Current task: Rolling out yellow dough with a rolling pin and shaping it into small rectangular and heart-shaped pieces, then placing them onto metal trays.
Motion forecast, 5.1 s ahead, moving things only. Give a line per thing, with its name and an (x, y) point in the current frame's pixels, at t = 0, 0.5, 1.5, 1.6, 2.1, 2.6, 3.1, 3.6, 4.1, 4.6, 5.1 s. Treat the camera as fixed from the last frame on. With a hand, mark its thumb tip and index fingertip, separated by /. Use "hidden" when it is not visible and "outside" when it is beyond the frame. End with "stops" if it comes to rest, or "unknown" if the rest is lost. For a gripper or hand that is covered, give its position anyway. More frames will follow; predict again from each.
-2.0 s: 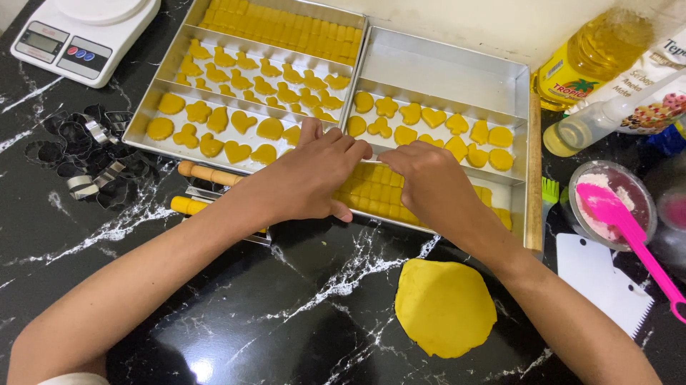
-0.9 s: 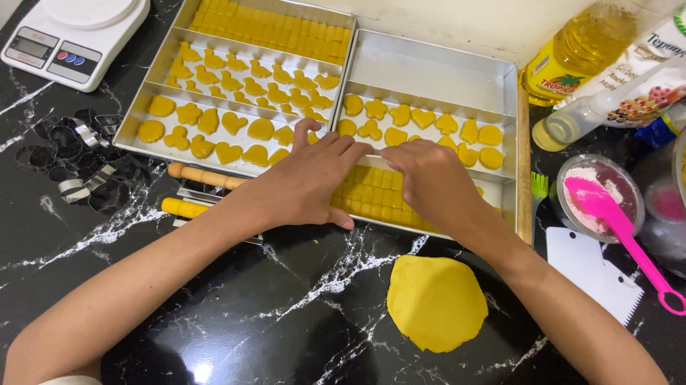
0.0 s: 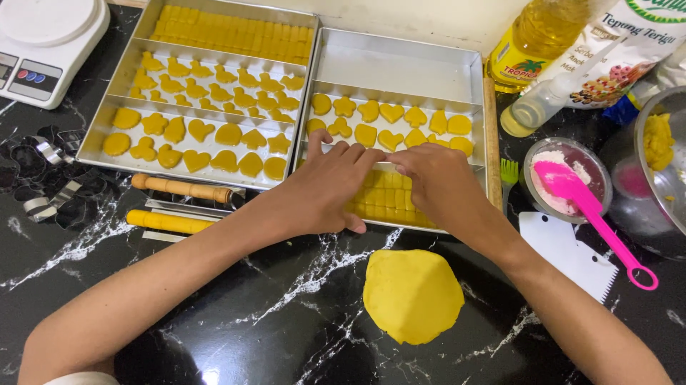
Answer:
white smooth-edged plastic dough scraper: (386, 164) (410, 157) (434, 164) (442, 164) (439, 175) (441, 169) (442, 167) (425, 168) (410, 157) (392, 161) (370, 152)
left hand: (358, 234)/(382, 155) (369, 236)/(398, 144) (397, 243)/(434, 153) (401, 243)/(440, 152) (410, 241)/(440, 166) (414, 240)/(437, 154) (415, 243)/(436, 150) (399, 238)/(416, 160) (387, 239)/(404, 138) (378, 234)/(388, 149) (350, 230)/(362, 136)
right hand: (405, 170)/(390, 160) (435, 164)/(420, 152) (461, 180)/(446, 160) (467, 176)/(451, 158) (469, 192)/(447, 171) (467, 180)/(453, 166) (469, 180)/(455, 163) (461, 180)/(442, 163) (440, 172)/(422, 151) (426, 182)/(407, 158) (404, 173)/(383, 148)

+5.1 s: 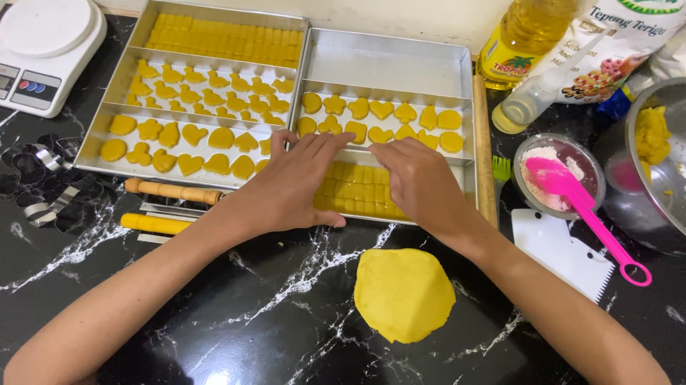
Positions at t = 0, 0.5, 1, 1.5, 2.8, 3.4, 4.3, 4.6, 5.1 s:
white smooth-edged plastic dough scraper: (360, 150) (352, 153) (329, 157) (328, 155) (468, 154) (401, 296) (461, 279) (427, 274) (452, 253)
left hand: (342, 229)/(351, 134) (339, 229)/(343, 137) (316, 226)/(328, 145) (314, 229)/(321, 141) (357, 221)/(374, 132) (372, 275)/(385, 243) (376, 257)/(389, 247) (375, 252)/(388, 240) (370, 250)/(381, 241)
right hand: (394, 170)/(373, 146) (384, 167)/(364, 147) (361, 169)/(339, 151) (356, 165)/(333, 149) (495, 156)/(498, 139) (448, 311)/(425, 293) (485, 288)/(476, 275) (433, 270)/(449, 259) (462, 256)/(475, 249)

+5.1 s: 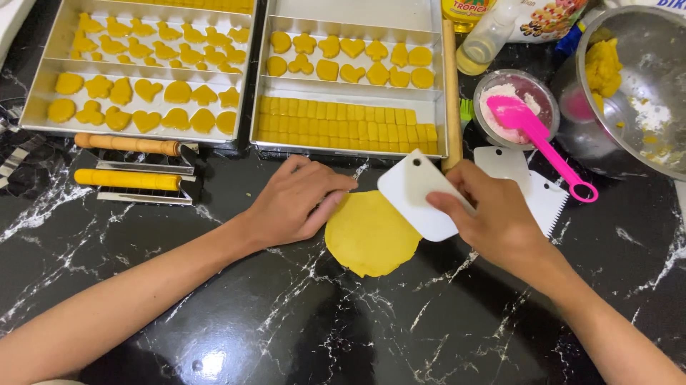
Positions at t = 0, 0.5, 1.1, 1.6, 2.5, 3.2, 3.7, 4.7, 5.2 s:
flat yellow dough sheet: (371, 234) (371, 234) (371, 234) (371, 234) (387, 233) (380, 220) (375, 226) (386, 216) (343, 220)
white smooth-edged plastic dough scraper: (422, 196) (376, 232) (416, 246) (434, 251) (477, 209) (435, 230) (427, 225) (451, 237) (391, 223)
left hand: (341, 195)/(351, 185) (328, 172)/(335, 160) (349, 204)/(356, 195) (360, 265)/(393, 222) (382, 283)/(393, 225) (376, 264)/(379, 243) (403, 285)/(417, 213) (379, 239)/(378, 219) (357, 234)/(338, 181)
right hand: (431, 196)/(444, 190) (409, 245)/(370, 221) (451, 263)/(403, 237) (472, 267)/(420, 240) (502, 215)/(477, 197) (431, 226)/(430, 211) (427, 221)/(420, 209) (449, 235)/(449, 212) (388, 221)/(385, 180)

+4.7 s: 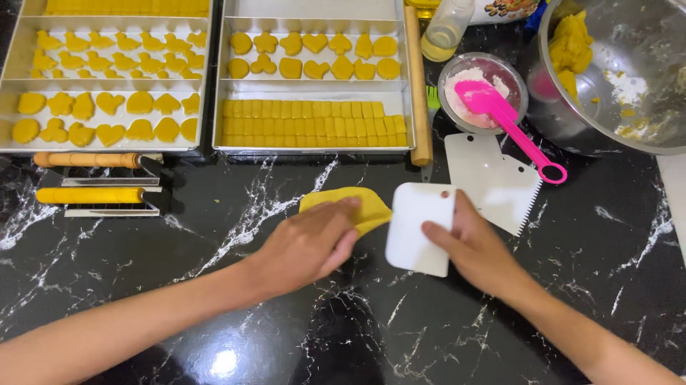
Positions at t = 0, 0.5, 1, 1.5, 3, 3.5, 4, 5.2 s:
flat yellow dough sheet: (354, 211) (311, 218) (318, 215) (375, 211) (346, 229) (353, 235) (347, 230) (347, 230)
white smooth-edged plastic dough scraper: (421, 228) (347, 219) (460, 214) (466, 217) (479, 206) stops
plain wooden rolling pin: (417, 86) (417, 86) (417, 86) (417, 86) (417, 86) (417, 86) (417, 86) (364, 174)
left hand: (353, 235)/(350, 214) (328, 231)/(309, 178) (304, 197)/(327, 193) (366, 201)/(373, 152) (324, 234)/(290, 226) (369, 256)/(388, 206) (367, 260)/(388, 206) (327, 223)/(334, 161)
right hand: (424, 225)/(426, 202) (356, 216)/(352, 175) (457, 210)/(464, 194) (437, 251)/(444, 184) (381, 206)/(380, 182) (428, 211)/(428, 204) (434, 171)/(449, 145) (434, 240)/(417, 205)

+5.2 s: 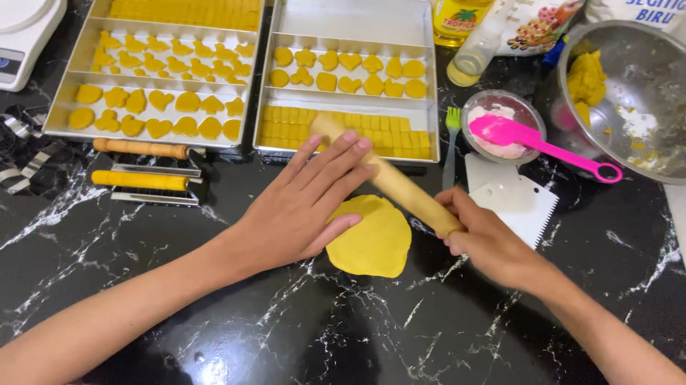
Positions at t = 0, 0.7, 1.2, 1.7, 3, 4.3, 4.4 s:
plain wooden rolling pin: (391, 180) (370, 224) (369, 258) (373, 236) (368, 209) (370, 247) (369, 264)
left hand: (358, 221)/(370, 163) (357, 197)/(348, 139) (344, 266)/(345, 214) (352, 220)/(349, 164) (346, 188)/(331, 130) (339, 213)/(337, 156) (334, 241)/(332, 189)
right hand: (453, 247)/(437, 213) (400, 197)/(407, 143) (398, 265)/(392, 217) (402, 217)/(413, 168) (398, 193)/(412, 143) (405, 220)/(404, 168) (404, 249)/(404, 196)

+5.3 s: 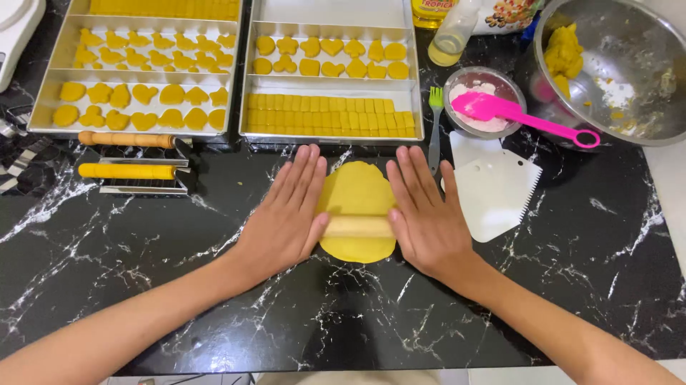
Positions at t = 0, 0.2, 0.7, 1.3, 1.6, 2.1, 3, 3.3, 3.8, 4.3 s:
plain wooden rolling pin: (359, 226) (361, 198) (360, 193) (360, 180) (360, 163) (364, 217) (365, 250) (363, 251) (370, 187) (366, 190)
left hand: (327, 215)/(318, 159) (327, 159)/(313, 105) (326, 170)/(317, 118) (332, 158)/(322, 101) (329, 116)/(315, 58) (324, 236)/(334, 197) (339, 301)/(327, 248) (341, 304)/(324, 251) (347, 167)/(335, 109) (339, 189)/(331, 135)
right hand: (396, 212)/(396, 163) (401, 154)/(409, 106) (391, 172)/(395, 123) (388, 156)/(393, 103) (386, 115)/(395, 57) (404, 244)/(390, 200) (424, 287)/(398, 252) (415, 295)/(394, 255) (397, 161)/(404, 107) (397, 189)/(405, 134)

